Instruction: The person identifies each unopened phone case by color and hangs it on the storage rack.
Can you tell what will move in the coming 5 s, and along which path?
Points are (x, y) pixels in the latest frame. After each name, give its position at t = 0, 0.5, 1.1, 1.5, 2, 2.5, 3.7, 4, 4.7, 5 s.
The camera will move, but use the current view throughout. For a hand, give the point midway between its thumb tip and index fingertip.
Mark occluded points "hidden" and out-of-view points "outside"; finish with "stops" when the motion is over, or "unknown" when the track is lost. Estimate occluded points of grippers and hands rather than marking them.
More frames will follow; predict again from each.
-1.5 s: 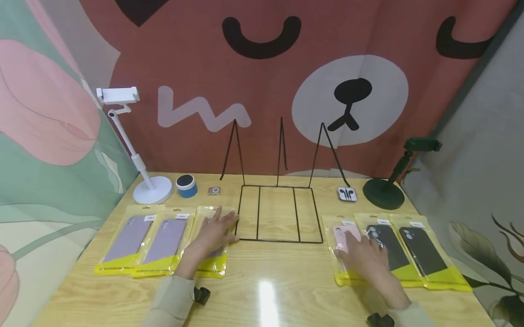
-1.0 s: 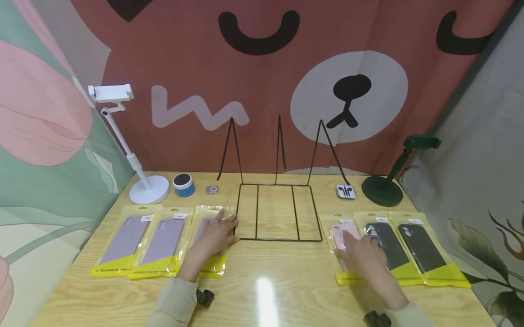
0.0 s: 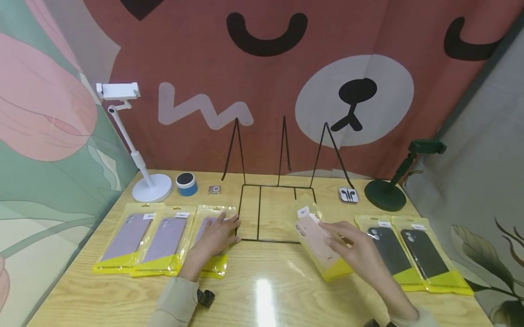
pink phone case in yellow packet: (319, 240) (295, 212) (290, 187) (287, 158) (284, 149) stops
black phone case in yellow packet: (390, 252) (390, 252) (390, 252) (390, 252) (390, 252) (377, 252) (358, 252) (362, 235) (350, 208) (335, 173)
right hand: (326, 233) (318, 215) (308, 188) (302, 159) (341, 217) (374, 249) (360, 243) (372, 240) (359, 206) (343, 171)

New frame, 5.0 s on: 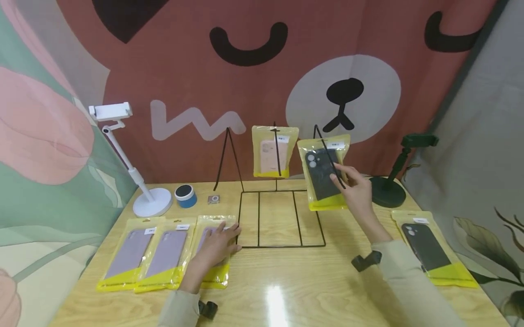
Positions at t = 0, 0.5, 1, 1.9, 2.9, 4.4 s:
black phone case in yellow packet: (325, 174) (314, 158) stops
black phone case in yellow packet: (427, 247) (427, 247) (425, 248) (420, 249) (372, 240) (344, 218)
right hand: (335, 171) (346, 172) (418, 233) (424, 240) (388, 236) (362, 215)

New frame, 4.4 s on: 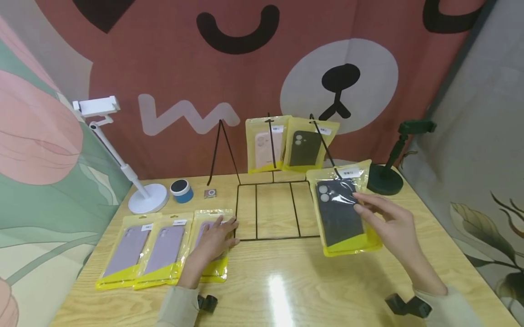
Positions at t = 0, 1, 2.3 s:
black phone case in yellow packet: (341, 210) (314, 160) (319, 162)
right hand: (359, 206) (333, 166) (316, 226)

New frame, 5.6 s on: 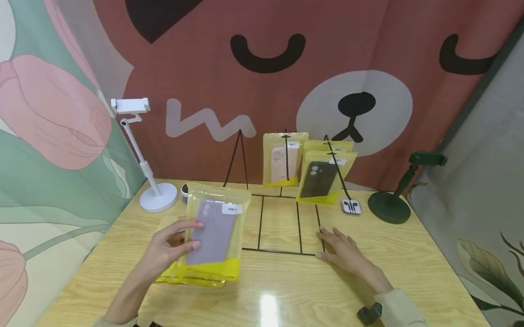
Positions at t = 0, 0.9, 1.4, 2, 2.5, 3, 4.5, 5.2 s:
purple phone case in yellow packet: (213, 233) (233, 179) (240, 143) stops
purple phone case in yellow packet: (169, 268) (169, 268) (169, 268) (168, 250) (164, 249) (157, 236) (226, 225) (236, 186)
left hand: (202, 236) (226, 181) (219, 179) (173, 240) (167, 237) (156, 218) (217, 225) (230, 184)

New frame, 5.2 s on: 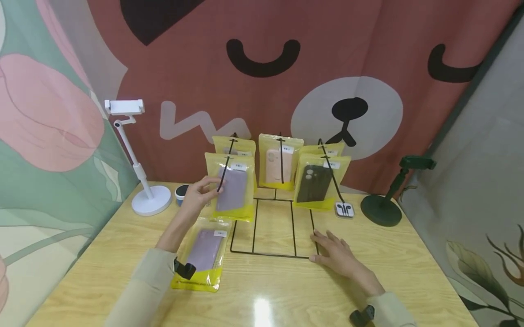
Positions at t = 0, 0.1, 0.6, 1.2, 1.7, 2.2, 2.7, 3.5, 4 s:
purple phone case in yellow packet: (203, 253) (203, 253) (203, 253) (208, 253) (204, 251) (193, 254) (189, 254) (219, 236) (225, 231)
left hand: (225, 187) (227, 183) (218, 218) (209, 248) (207, 245) (195, 241) (183, 246) (204, 230) (210, 225)

